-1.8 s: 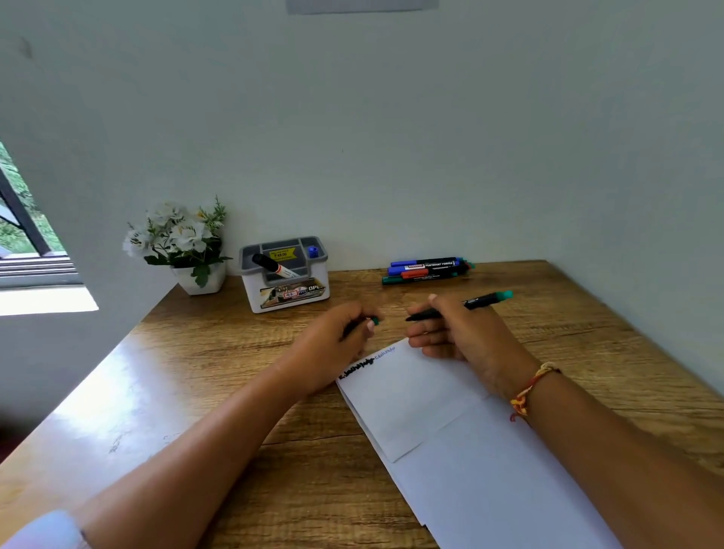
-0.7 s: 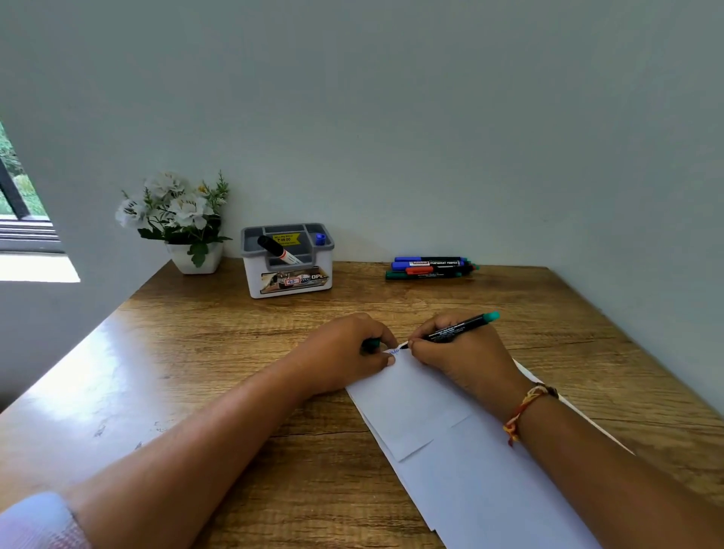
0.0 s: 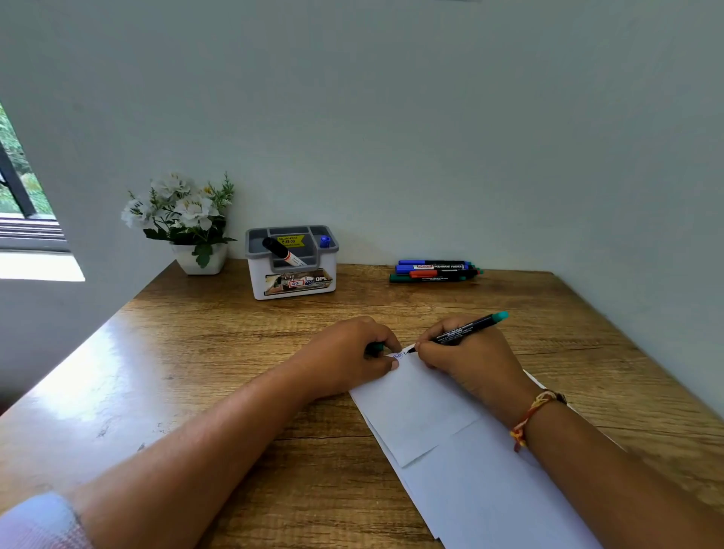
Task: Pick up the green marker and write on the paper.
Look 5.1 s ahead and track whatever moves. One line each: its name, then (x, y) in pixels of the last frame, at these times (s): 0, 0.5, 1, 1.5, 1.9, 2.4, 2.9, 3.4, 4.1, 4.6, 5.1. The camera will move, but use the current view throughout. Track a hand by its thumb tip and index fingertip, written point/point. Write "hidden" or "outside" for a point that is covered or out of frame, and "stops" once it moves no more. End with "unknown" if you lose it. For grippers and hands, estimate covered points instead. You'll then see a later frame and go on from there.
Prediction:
black marker with green end: (460, 333) (461, 333) (464, 330) (465, 331) (466, 330) (469, 328) (469, 328) (470, 327) (471, 325) (473, 324) (475, 317)
green marker cap: (376, 349) (375, 348) (375, 348) (374, 349) (375, 348) (375, 348) (375, 348) (375, 348) (374, 349) (376, 349) (370, 318)
left hand: (396, 359)/(403, 347) (397, 359)/(403, 348) (397, 359)/(403, 347) (397, 359)/(403, 348) (398, 359)/(404, 347) (397, 359)/(403, 347) (396, 359)/(402, 348) (396, 360)/(403, 349) (398, 358)/(404, 346) (397, 359)/(405, 347) (379, 324)/(378, 319)
right hand: (423, 346)/(419, 347) (422, 346)/(420, 347) (426, 343)/(422, 344) (427, 343)/(423, 343) (428, 342)/(425, 343) (432, 339)/(431, 345) (432, 338)/(430, 344) (431, 340)/(431, 346) (436, 335)/(440, 347) (439, 330)/(445, 350) (433, 314)/(429, 313)

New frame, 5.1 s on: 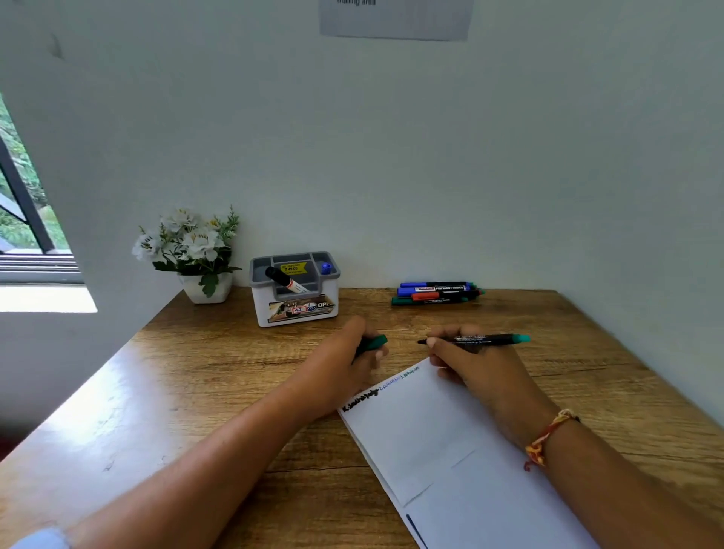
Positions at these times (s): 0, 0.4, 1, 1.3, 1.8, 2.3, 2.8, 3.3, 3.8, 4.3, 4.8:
black marker with green end: (475, 341) (466, 340) (456, 346) (453, 346) (433, 326) (245, 257) (257, 265) (268, 273) stops
green marker cap: (371, 344) (377, 351) (385, 354) (397, 356) (374, 315) (212, 241) (241, 252) (266, 262) stops
stack of white paper: (469, 466) (469, 466) (469, 466) (469, 466) (469, 466) (469, 466) (469, 466) (501, 476) (505, 477) (502, 470) (501, 469)
left hand: (379, 350)/(379, 344) (393, 357)/(396, 353) (402, 362)/(411, 357) (413, 367)/(411, 352) (393, 325)/(391, 313) (233, 240)/(213, 226) (259, 257)/(256, 251) (403, 439)/(403, 368) (398, 426)/(397, 358) (395, 421)/(394, 352) (397, 419)/(396, 350)
right hand: (433, 339)/(429, 337) (432, 331)/(422, 336) (419, 341)/(418, 345) (423, 344)/(424, 353) (413, 339)/(407, 343) (390, 382)/(394, 370) (404, 371)/(399, 363) (473, 367)/(487, 368) (463, 394)/(468, 339) (457, 376)/(463, 340) (466, 363)/(472, 349)

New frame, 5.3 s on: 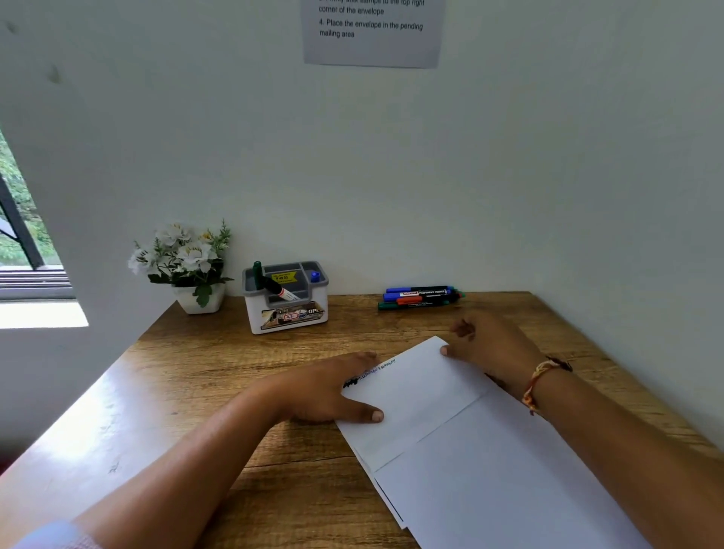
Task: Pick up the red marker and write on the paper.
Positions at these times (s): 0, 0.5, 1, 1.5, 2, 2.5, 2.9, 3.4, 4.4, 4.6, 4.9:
black marker with red band: (425, 299) (422, 298) (415, 277) (411, 341) (436, 309) (446, 340) stops
red marker cap: (408, 300) (407, 299) (398, 269) (382, 333) (344, 311) (372, 368) hidden hidden hidden hidden hidden
stack of white paper: (481, 451) (460, 437) (460, 437) (460, 437) (460, 437) (460, 446) (456, 439) stops
left hand: (384, 412)/(381, 352) (383, 407)/(379, 350) (385, 404)/(381, 349) (383, 334)/(389, 326) (329, 302)/(341, 296) (400, 390)/(396, 354) stops
right hand: (442, 349)/(449, 330) (417, 306)/(416, 289) (408, 279)/(410, 274) (384, 338)/(366, 335) (430, 319)/(418, 312) (417, 326)/(409, 335) (413, 354)/(406, 353) (415, 356)/(411, 356) stops

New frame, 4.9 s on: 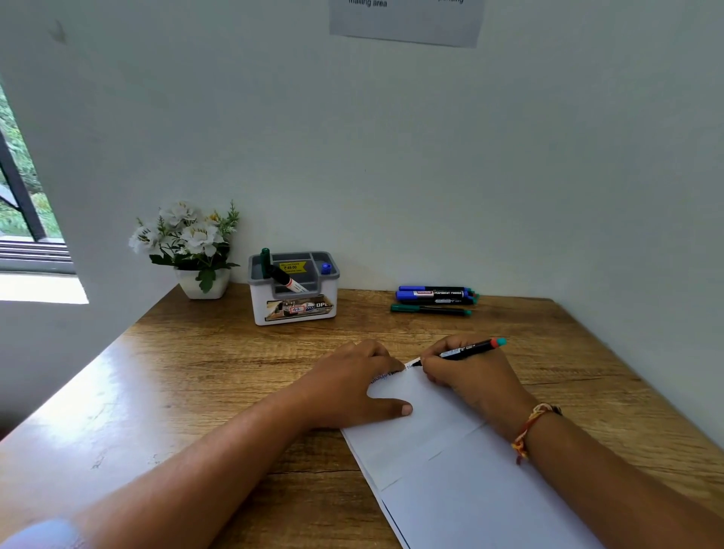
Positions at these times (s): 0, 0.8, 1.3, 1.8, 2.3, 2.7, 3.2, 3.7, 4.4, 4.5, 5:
black marker with red band: (460, 352) (463, 350) (464, 349) (465, 349) (466, 349) (468, 348) (469, 347) (471, 345) (476, 330) (474, 328) (466, 335)
left hand: (411, 404)/(408, 360) (411, 404)/(408, 359) (410, 405)/(408, 360) (411, 404)/(408, 360) (411, 404)/(408, 359) (411, 404)/(408, 359) (411, 404)/(408, 360) (411, 405)/(408, 360) (373, 341)/(377, 333) (375, 343)/(376, 324) (371, 325)/(379, 317)
right hand: (432, 362)/(424, 363) (433, 360)/(428, 360) (433, 361)/(428, 361) (437, 357)/(433, 362) (438, 356)/(434, 362) (439, 355)/(433, 362) (440, 357)/(436, 361) (440, 356)/(439, 365) (438, 327)/(436, 326) (446, 317)/(433, 317) (438, 322)/(421, 327)

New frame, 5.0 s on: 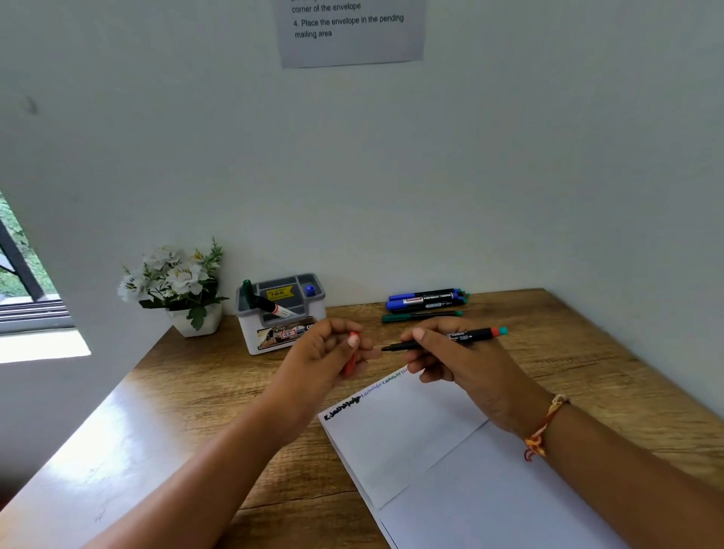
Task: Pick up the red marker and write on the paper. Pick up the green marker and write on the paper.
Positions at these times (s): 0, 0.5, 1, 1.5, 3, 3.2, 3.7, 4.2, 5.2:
black marker with red band: (447, 340) (436, 351) (436, 345) (434, 346) (271, 292) (274, 294) hidden hidden hidden
red marker cap: (351, 361) (356, 352) (364, 344) (382, 349) (263, 285) (268, 289) hidden hidden hidden
black marker with green end: (422, 316) (422, 316) (422, 316) (422, 316) (422, 316) (422, 316) (422, 316) (422, 318) (444, 330)
green marker cap: (395, 318) (395, 318) (395, 318) (395, 318) (395, 318) (395, 318) (395, 318) (394, 320) (391, 353)
left hand: (355, 341)/(363, 332) (347, 331)/(357, 334) (356, 329)/(367, 336) (370, 344)/(366, 343) (255, 279)/(253, 272) (260, 288)/(260, 275) (358, 361)/(361, 347) (364, 373)/(363, 356) (402, 365)/(407, 359)
right hand: (418, 331)/(402, 337) (405, 347)/(388, 344) (405, 346)/(405, 341) (402, 361)/(398, 341) (395, 367)/(395, 367) (394, 371)/(395, 369) (407, 354)/(406, 349) (427, 322)/(429, 310) (405, 329)/(396, 343)

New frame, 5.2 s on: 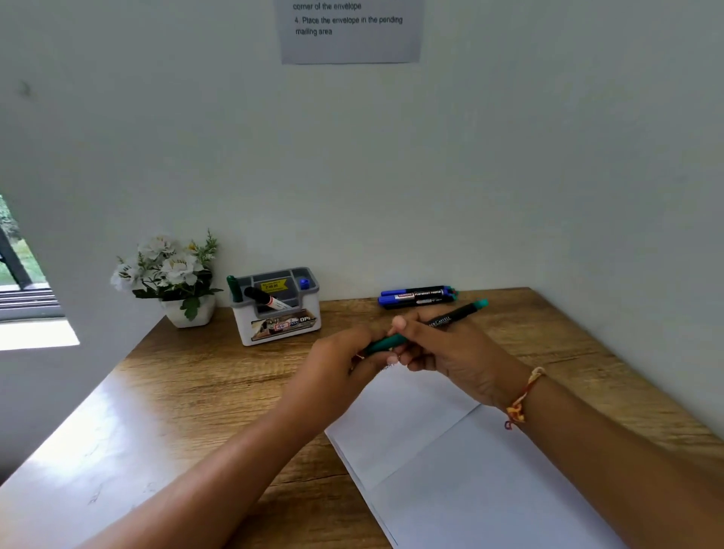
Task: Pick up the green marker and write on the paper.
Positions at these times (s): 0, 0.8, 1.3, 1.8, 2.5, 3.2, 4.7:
black marker with green end: (434, 323) (476, 305) (448, 336) (448, 342) (448, 341) (450, 340) (454, 338)
green marker cap: (384, 344) (359, 339) (387, 368) (380, 377) stops
left hand: (393, 356)/(399, 350) (372, 340)/(380, 335) (385, 364)/(403, 344) (387, 370)/(402, 352) stops
right hand: (397, 321)/(388, 334) (438, 295)/(415, 307) (417, 329)/(408, 340) (424, 356)/(419, 357) (423, 356)/(419, 356) (425, 354)/(421, 354) (430, 351)/(429, 358)

